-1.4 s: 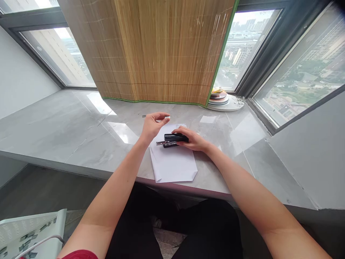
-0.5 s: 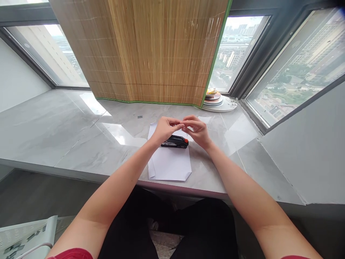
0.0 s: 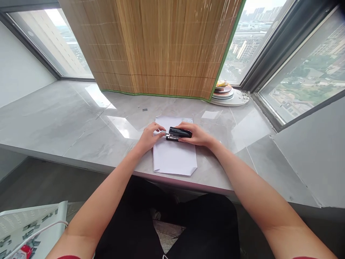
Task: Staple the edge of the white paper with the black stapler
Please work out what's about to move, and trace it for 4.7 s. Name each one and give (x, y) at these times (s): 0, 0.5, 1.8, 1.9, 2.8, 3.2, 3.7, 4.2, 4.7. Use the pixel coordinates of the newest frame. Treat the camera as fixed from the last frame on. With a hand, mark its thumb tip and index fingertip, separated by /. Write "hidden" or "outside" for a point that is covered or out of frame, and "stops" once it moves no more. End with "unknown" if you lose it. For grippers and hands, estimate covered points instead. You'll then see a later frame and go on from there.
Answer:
black stapler: (179, 134) (179, 134) (201, 120) (201, 121) (197, 121) (196, 122) (196, 123) (195, 124) (192, 125)
left hand: (164, 134)/(166, 133) (165, 136)/(166, 133) (172, 118)/(172, 119) (174, 120)/(175, 119) (181, 130)/(189, 133) (182, 130)/(190, 132) (183, 130)/(191, 133) stops
right hand: (178, 140)/(172, 131) (178, 140)/(174, 132) (199, 122)/(198, 116) (199, 123)/(197, 117) (195, 120)/(191, 117) (194, 120)/(190, 118) (195, 121)/(189, 119) (194, 122)/(189, 120) (192, 124)/(187, 124)

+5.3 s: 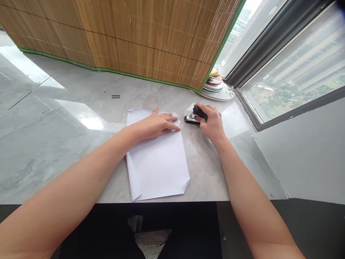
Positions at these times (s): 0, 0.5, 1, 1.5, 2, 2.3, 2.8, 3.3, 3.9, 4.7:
black stapler: (197, 115) (194, 113) (162, 136) (158, 136) (169, 131) (169, 132) (168, 132) (166, 130) (176, 113) (165, 141)
white paper: (157, 154) (166, 153) (177, 154) (176, 159) (175, 161) (171, 163) stops
left hand: (171, 129)/(178, 132) (168, 124)/(176, 123) (159, 113)/(162, 114) (158, 110)/(159, 111) (162, 117)/(163, 115) (157, 112)/(159, 112) (150, 99)/(153, 104) (144, 92)/(147, 95) (156, 96)/(164, 107) (173, 112)/(169, 107)
right hand: (198, 117)/(193, 106) (192, 114)/(196, 107) (163, 143)/(159, 132) (162, 146)/(159, 138) (174, 138)/(168, 128) (181, 132)/(170, 125) (184, 131)/(170, 128) (168, 137)/(163, 126) (180, 121)/(170, 117) (173, 130)/(164, 119)

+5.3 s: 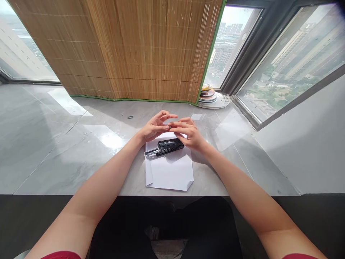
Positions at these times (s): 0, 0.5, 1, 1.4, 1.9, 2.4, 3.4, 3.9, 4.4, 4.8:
black stapler: (169, 147) (169, 147) (169, 147) (173, 141) (183, 126) (181, 128) (184, 126) stops
strip of staples: (130, 117) (130, 117) (140, 114) (149, 112) (169, 120) (167, 127) (171, 126) hidden hidden hidden
left hand: (170, 129)/(168, 118) (150, 115)/(151, 113) (135, 122)/(139, 119) (148, 113)/(152, 114) (168, 123)/(170, 120) (171, 130)/(172, 128) (172, 127)/(172, 127) (172, 125)/(173, 122) (172, 128)/(174, 127) (174, 128)/(173, 125)
right hand: (175, 131)/(168, 132) (199, 119)/(194, 114) (186, 125)/(182, 124) (174, 143)/(167, 136) (184, 129)/(180, 122) (182, 131)/(177, 124) (185, 129)/(179, 123) stops

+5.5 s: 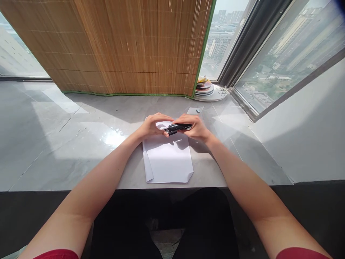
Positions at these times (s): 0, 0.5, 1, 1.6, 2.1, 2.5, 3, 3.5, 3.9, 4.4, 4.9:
black stapler: (178, 129) (188, 111) (191, 118) (187, 120) (186, 121) (185, 121) (185, 121) (185, 121) (182, 122) (191, 116) (164, 127)
white paper: (168, 153) (168, 153) (162, 147) stops
left hand: (172, 136)/(173, 122) (165, 122)/(169, 117) (155, 116)/(160, 115) (172, 132)/(174, 127) (174, 135)/(176, 128) (174, 134)/(179, 130) (173, 134)/(179, 131) (173, 134)/(180, 130) (173, 133)/(179, 131) (172, 133)/(177, 131) (131, 101)/(134, 112)
right hand: (178, 129)/(172, 126) (188, 114)/(187, 107) (192, 121)/(188, 115) (183, 114)/(181, 117) (183, 114)/(181, 116) (182, 115)/(180, 118) (182, 116)/(180, 118) (182, 115)/(180, 118) (180, 121)/(178, 122) (190, 119)/(189, 111) (162, 132)/(167, 132)

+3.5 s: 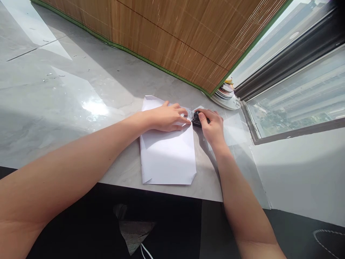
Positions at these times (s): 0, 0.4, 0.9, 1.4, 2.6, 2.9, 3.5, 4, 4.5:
black stapler: (198, 119) (194, 119) (204, 116) (172, 116) (105, 102) (105, 102) (105, 102) (105, 102) (99, 98)
left hand: (182, 129)/(190, 127) (182, 128)/(189, 127) (181, 128)/(186, 127) (146, 65)/(146, 83) (138, 71)/(140, 84) (90, 71)/(101, 83) (17, 87)/(17, 82) (20, 90)/(21, 86) (17, 87)/(17, 84)
right hand: (201, 112)/(194, 113) (195, 117)/(190, 117) (204, 118)/(206, 109) (175, 123)/(181, 125) (202, 117)/(202, 111) (173, 104)/(174, 96) (142, 85)/(140, 93) (186, 119)/(181, 129) (91, 113)/(85, 84)

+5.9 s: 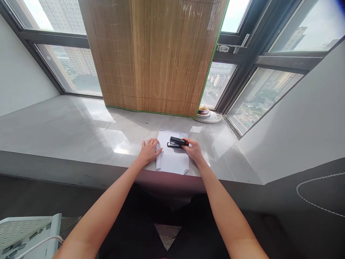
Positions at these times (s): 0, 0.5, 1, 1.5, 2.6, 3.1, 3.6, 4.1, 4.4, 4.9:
strip of staples: hidden hidden hidden hidden (147, 143) (155, 143) (166, 143) (200, 129) stops
left hand: (160, 148)/(159, 143) (162, 149)/(157, 142) (162, 150)/(161, 142) (162, 150)/(160, 142) (148, 140)/(149, 136) (165, 139)/(166, 138) (171, 143)/(175, 142) (142, 142)/(138, 138) (142, 144)/(138, 140) (146, 131)/(146, 125)
right hand: (183, 146)/(180, 140) (180, 147)/(178, 142) (184, 148)/(184, 145) (182, 147)/(184, 144) (175, 145)/(173, 140) (165, 145)/(164, 143) (170, 146)/(165, 144) (201, 130)/(198, 133) (203, 132)/(202, 132) (202, 141)/(201, 141)

